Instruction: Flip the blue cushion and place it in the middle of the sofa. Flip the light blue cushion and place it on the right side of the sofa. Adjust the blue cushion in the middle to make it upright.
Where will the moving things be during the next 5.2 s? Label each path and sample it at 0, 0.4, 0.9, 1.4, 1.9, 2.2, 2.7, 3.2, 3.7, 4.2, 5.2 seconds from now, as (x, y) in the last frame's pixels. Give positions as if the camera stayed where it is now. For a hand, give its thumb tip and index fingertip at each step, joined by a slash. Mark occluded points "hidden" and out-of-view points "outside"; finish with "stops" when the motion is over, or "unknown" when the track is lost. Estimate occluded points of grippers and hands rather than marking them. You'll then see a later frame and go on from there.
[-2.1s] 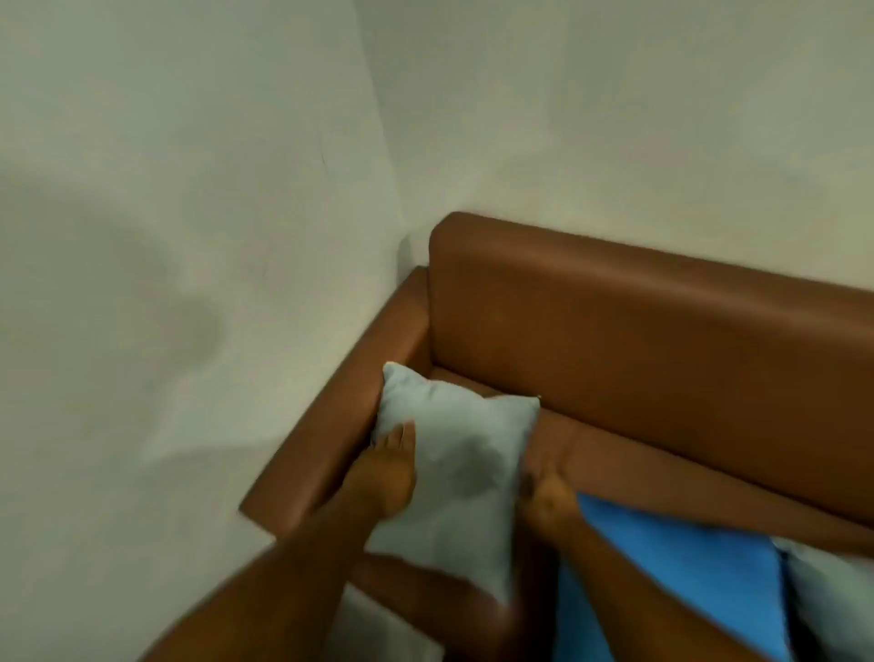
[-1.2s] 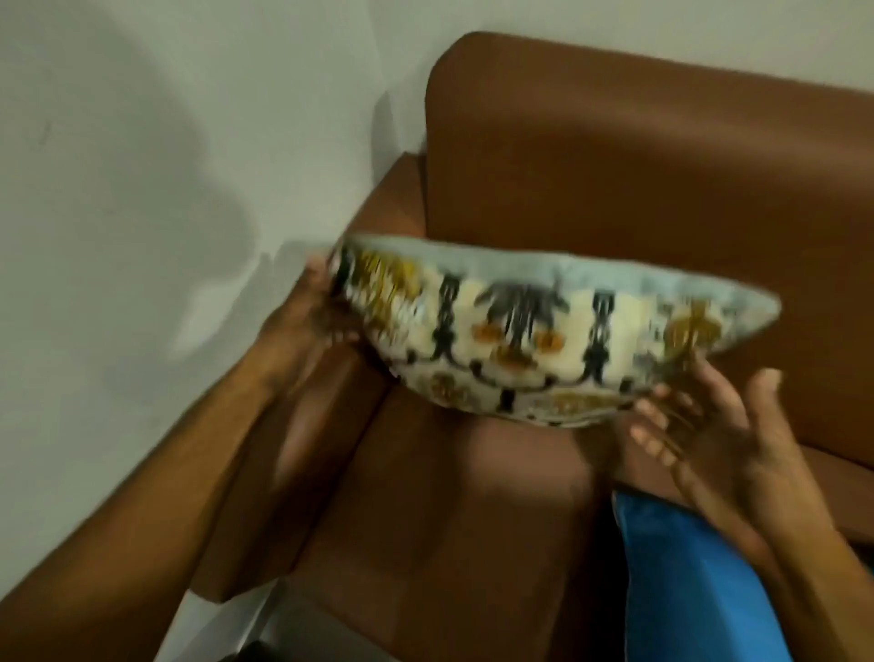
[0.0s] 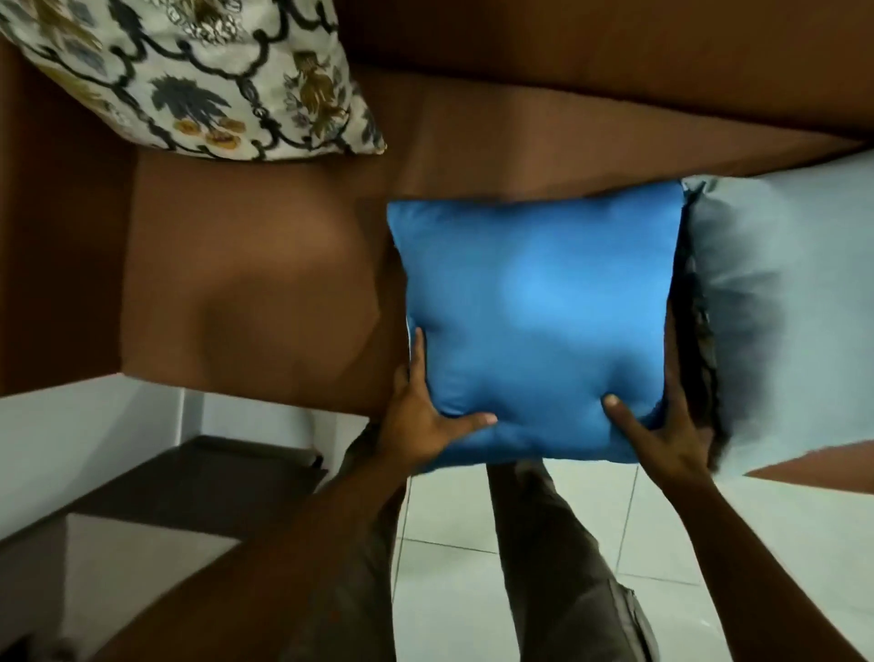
navy patterned cushion with blue back: (539, 328) (565, 74) (622, 48) (635, 34) (635, 34) (635, 34) (635, 34) (635, 34) (635, 34) (635, 34) outside
cream floral cushion with light blue back: (799, 314) (799, 314) (799, 314) (857, 304) outside hidden outside outside outside outside outside
left hand: (503, 420)/(425, 320) (469, 23)/(420, 115) (525, 124)/(471, 8) (721, 282)/(643, 265) outside/(790, 278) outside (849, 194)/(827, 125) outside outside outside (610, 129)/(523, 66)
right hand: (597, 403)/(644, 352) outside/(777, 107) (672, 147)/(731, 84) outside outside outside outside outside outside outside outside

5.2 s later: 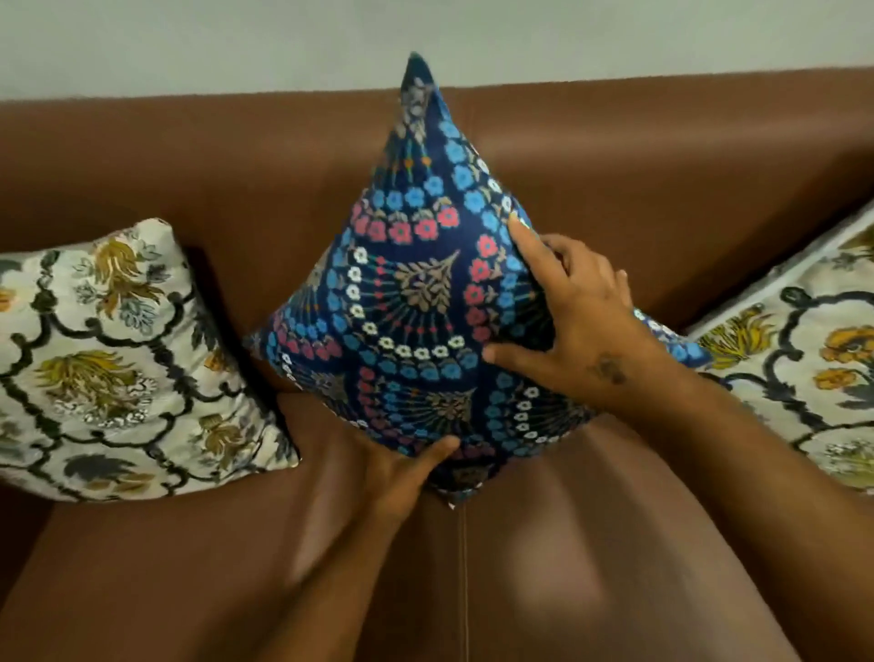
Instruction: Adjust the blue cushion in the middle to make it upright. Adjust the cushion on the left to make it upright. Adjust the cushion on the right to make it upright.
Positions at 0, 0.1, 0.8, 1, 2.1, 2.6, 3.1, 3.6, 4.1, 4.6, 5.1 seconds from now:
cream floral cushion with light blue back: (109, 369) (109, 369) (109, 369) (109, 369) (81, 302) (162, 310) (204, 305) (138, 347) stops
navy patterned cushion with blue back: (430, 307) (444, 312) (445, 306) (450, 304) (511, 322) (511, 322) (511, 322) (511, 322) (473, 324) (461, 324) (461, 324)
cream floral cushion with light blue back: (813, 355) (813, 355) (813, 355) (813, 355) (813, 355) (813, 355) (813, 355) (813, 355) (813, 355) (813, 355) outside
left hand: (466, 443)/(399, 390) (473, 450)/(427, 402) (466, 431)/(427, 398) (464, 436)/(372, 401) (48, 407)/(110, 413) (59, 425)/(157, 437) (16, 394)/(14, 386) (234, 439)/(189, 450) (453, 423)/(366, 386) (615, 525)/(525, 495) (806, 399)/(766, 372)
right hand: (479, 353)/(513, 219) (507, 398)/(526, 240) (534, 370)/(543, 239) (530, 380)/(560, 291) outside/(14, 209) (22, 352)/(71, 222) (55, 348)/(80, 237) (329, 350)/(432, 247) (498, 353)/(559, 234) (711, 405)/(791, 319) outside

